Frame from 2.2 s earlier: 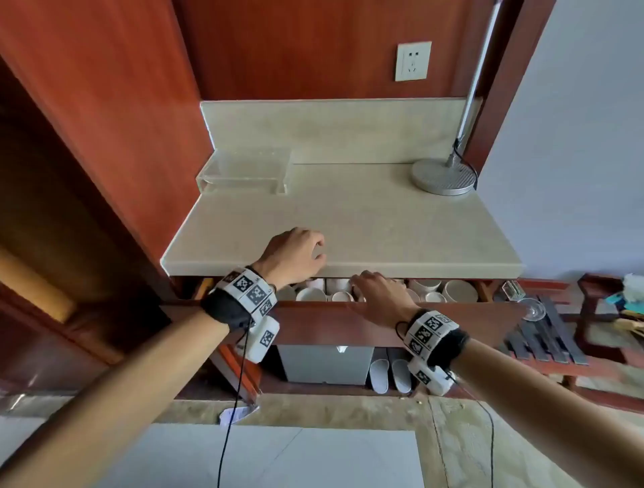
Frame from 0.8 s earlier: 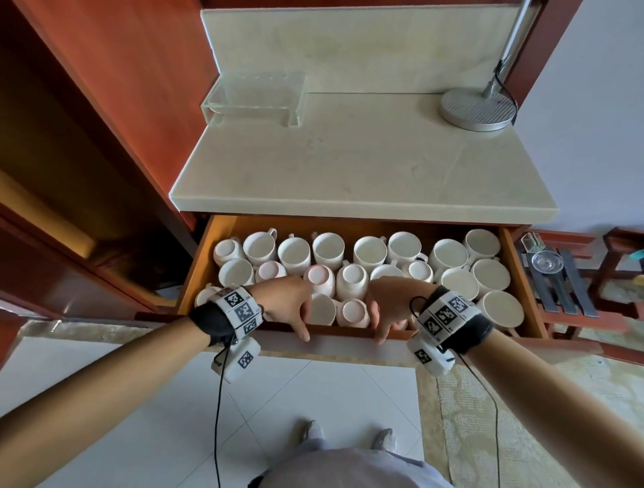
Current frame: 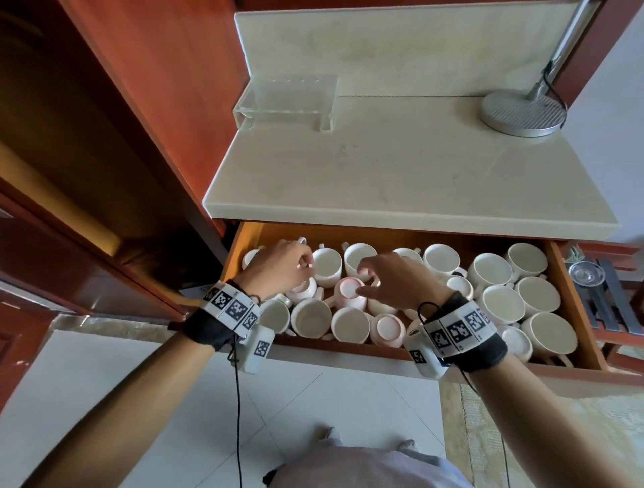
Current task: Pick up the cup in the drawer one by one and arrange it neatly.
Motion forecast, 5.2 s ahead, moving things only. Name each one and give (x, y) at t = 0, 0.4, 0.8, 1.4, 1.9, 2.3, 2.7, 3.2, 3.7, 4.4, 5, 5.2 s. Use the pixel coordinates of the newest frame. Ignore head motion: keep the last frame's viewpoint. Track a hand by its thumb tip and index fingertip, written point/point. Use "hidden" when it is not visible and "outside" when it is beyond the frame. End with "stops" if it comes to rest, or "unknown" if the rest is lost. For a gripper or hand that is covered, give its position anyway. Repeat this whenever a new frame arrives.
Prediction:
white mug: (239, 310) (239, 310) (239, 310) (232, 315) (235, 315) (226, 291) (231, 231) (255, 229) (249, 254) (230, 285) (229, 301) (229, 300)
left hand: (315, 271)/(309, 269) (265, 272)/(266, 261) (244, 291)/(244, 283) (250, 325)/(241, 309) (244, 327)/(238, 306) (236, 299)/(221, 280) (234, 251)/(225, 225) (237, 232)/(237, 199) (233, 253)/(235, 251) (215, 283)/(213, 287) (220, 296)/(208, 300) (217, 293)/(210, 298)
right hand: (358, 289)/(361, 274) (301, 279)/(304, 256) (291, 290)/(279, 269) (272, 290)/(269, 269) (272, 282)/(274, 262) (260, 274)/(258, 251) (242, 222)/(238, 220) (257, 254)/(245, 215) (251, 272)/(243, 233) (238, 303)/(212, 274) (237, 321)/(217, 281) (237, 319)/(218, 281)

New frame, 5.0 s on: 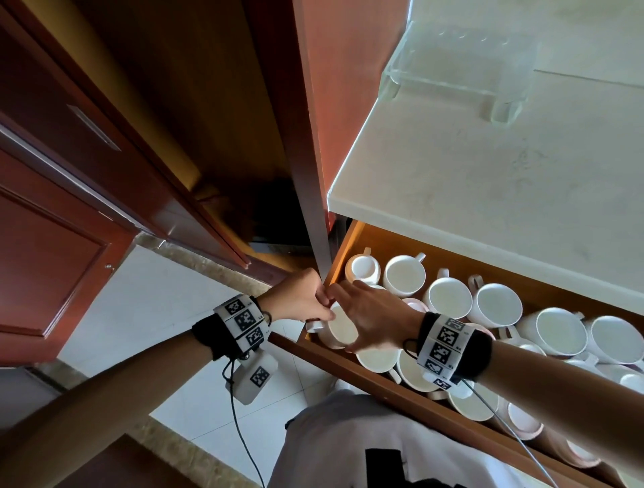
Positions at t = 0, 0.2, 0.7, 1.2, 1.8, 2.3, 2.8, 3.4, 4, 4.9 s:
white mug: (339, 326) (340, 325) (337, 327) (342, 313) (355, 303) (337, 322) (333, 328) stops
white mug: (362, 269) (362, 269) (362, 269) (362, 269) (362, 269) (362, 269) (362, 269) (362, 269) (372, 275) (406, 267)
left hand: (329, 316)/(316, 318) (326, 312)/(319, 318) (321, 316)/(321, 318) (334, 303)/(330, 303) (352, 300)/(345, 291) (333, 307)/(331, 301) (327, 312)/(323, 281) (347, 284)/(345, 253) (358, 283)/(374, 263) (402, 290)/(402, 247)
right hand: (344, 353)/(328, 296) (345, 351)/(331, 298) (351, 352)/(323, 294) (337, 337)/(337, 284) (357, 336)/(356, 277) (331, 352)/(338, 295) (332, 338)/(336, 306) (370, 300)/(362, 280) (415, 304)/(403, 268) (413, 282)/(418, 226)

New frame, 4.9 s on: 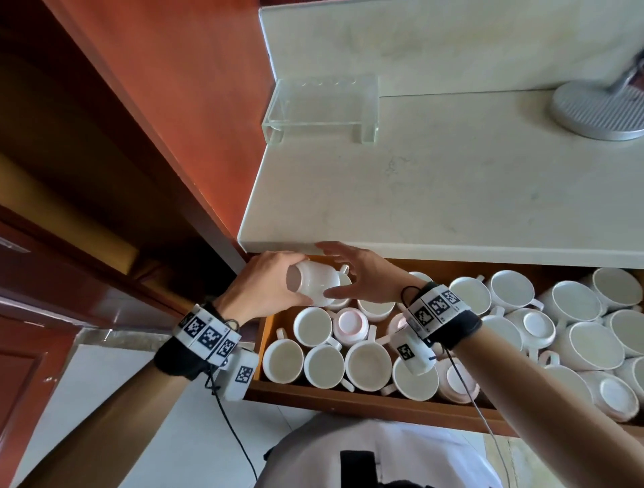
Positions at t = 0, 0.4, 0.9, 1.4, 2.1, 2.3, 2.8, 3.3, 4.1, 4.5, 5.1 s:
white mug: (316, 283) (347, 260) (354, 255) (338, 267) (290, 290) (285, 288) (281, 292) (296, 294) stops
white mug with pinkish base: (350, 325) (350, 325) (350, 325) (350, 325) (350, 325) (350, 325) (350, 325) (350, 325) (359, 330) (359, 330) (389, 284)
left hand: (317, 304)/(310, 266) (339, 285)/(330, 235) (344, 279)/(330, 209) (341, 297)/(327, 244) (289, 303)/(278, 256) (284, 307)/(279, 262) (274, 315)/(286, 276) (304, 307)/(316, 281) (350, 328)/(375, 305) (353, 332)/(374, 303) (393, 295)/(374, 264)
right hand: (325, 294)/(318, 244) (359, 261)/(352, 235) (348, 281)/(349, 224) (332, 295)/(338, 234) (289, 314)/(299, 272) (284, 312)/(297, 274) (275, 309)/(297, 284) (344, 313)/(331, 287) (388, 337)/(378, 306) (397, 335)/(379, 307) (397, 314)/(390, 260)

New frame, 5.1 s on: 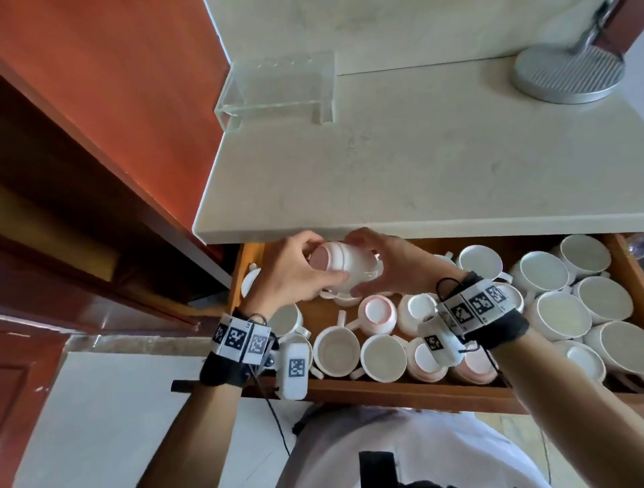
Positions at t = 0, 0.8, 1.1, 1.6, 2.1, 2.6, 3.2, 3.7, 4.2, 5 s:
white mug with pinkish base: (345, 266) (327, 255) (326, 269) (310, 284) (308, 300) (306, 306) (322, 308) stops
white mug with pinkish base: (376, 314) (376, 314) (376, 314) (376, 314) (376, 314) (376, 314) (376, 314) (376, 314) (374, 319) (383, 253)
left hand: (347, 276)/(329, 246) (346, 287)/(316, 237) (339, 305)/(319, 250) (313, 310)/(302, 271) (290, 322)/(284, 302) (287, 317)/(281, 303) (289, 303)/(291, 291) (346, 302)/(349, 298) (338, 309)/(347, 303) (377, 282)/(363, 245)
right hand: (354, 296)/(346, 241) (328, 283)/(329, 226) (347, 291)/(320, 240) (321, 313)/(302, 259) (313, 323)/(299, 276) (303, 320)/(307, 271) (325, 310)/(322, 279) (384, 325)/(364, 296) (387, 334)/(343, 299) (390, 274)/(388, 233)

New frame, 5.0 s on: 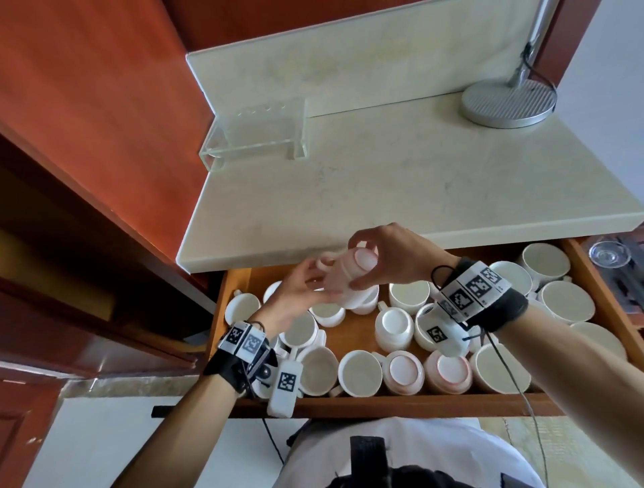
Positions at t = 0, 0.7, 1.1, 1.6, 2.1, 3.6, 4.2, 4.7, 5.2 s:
white mug with pinkish base: (349, 270) (324, 223) (321, 235) (327, 241) (321, 250) (343, 332) (348, 326) stops
left hand: (344, 297)/(332, 264) (324, 239)/(305, 202) (332, 263)/(312, 195) (343, 272)/(305, 191) (333, 278)/(313, 236) (304, 345)/(324, 313) (302, 336)/(326, 311) (335, 322)/(343, 307) (399, 378)/(397, 362)
right hand: (351, 287)/(350, 250) (334, 247)/(343, 210) (335, 253)/(331, 199) (333, 263)/(330, 221) (328, 271)/(319, 217) (353, 352)/(321, 315) (360, 349)/(327, 328) (398, 330)/(376, 300) (442, 345)/(425, 301)

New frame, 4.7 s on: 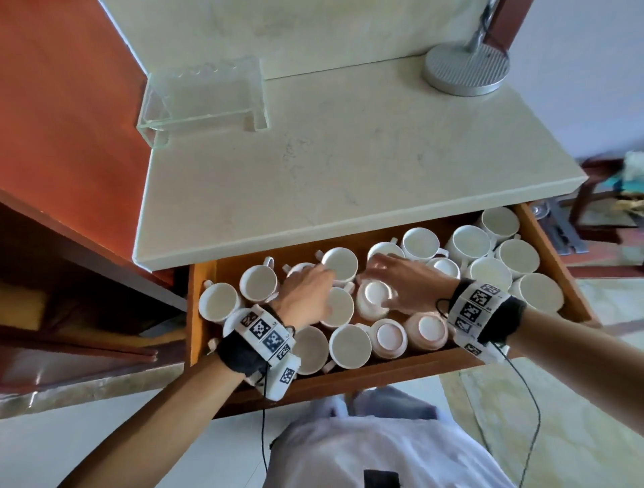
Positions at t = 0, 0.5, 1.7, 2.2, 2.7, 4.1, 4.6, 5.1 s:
white mug with pinkish base: (388, 338) (388, 338) (402, 338) (389, 264) (391, 245) (390, 318) (385, 333) (382, 338)
left hand: (324, 303)/(329, 287) (388, 346)/(387, 333) (394, 344)/(392, 331) (401, 290)/(384, 246) (403, 278)/(377, 233) (373, 311)/(377, 304) (363, 325)/(374, 320) (344, 330)/(353, 331)
right hand: (384, 303)/(360, 277) (424, 311)/(404, 272) (428, 288)/(404, 266) (404, 242)/(396, 238) (396, 229)/(389, 222) (399, 340)/(386, 294) (399, 355)/(385, 314) (395, 357)/(388, 322)

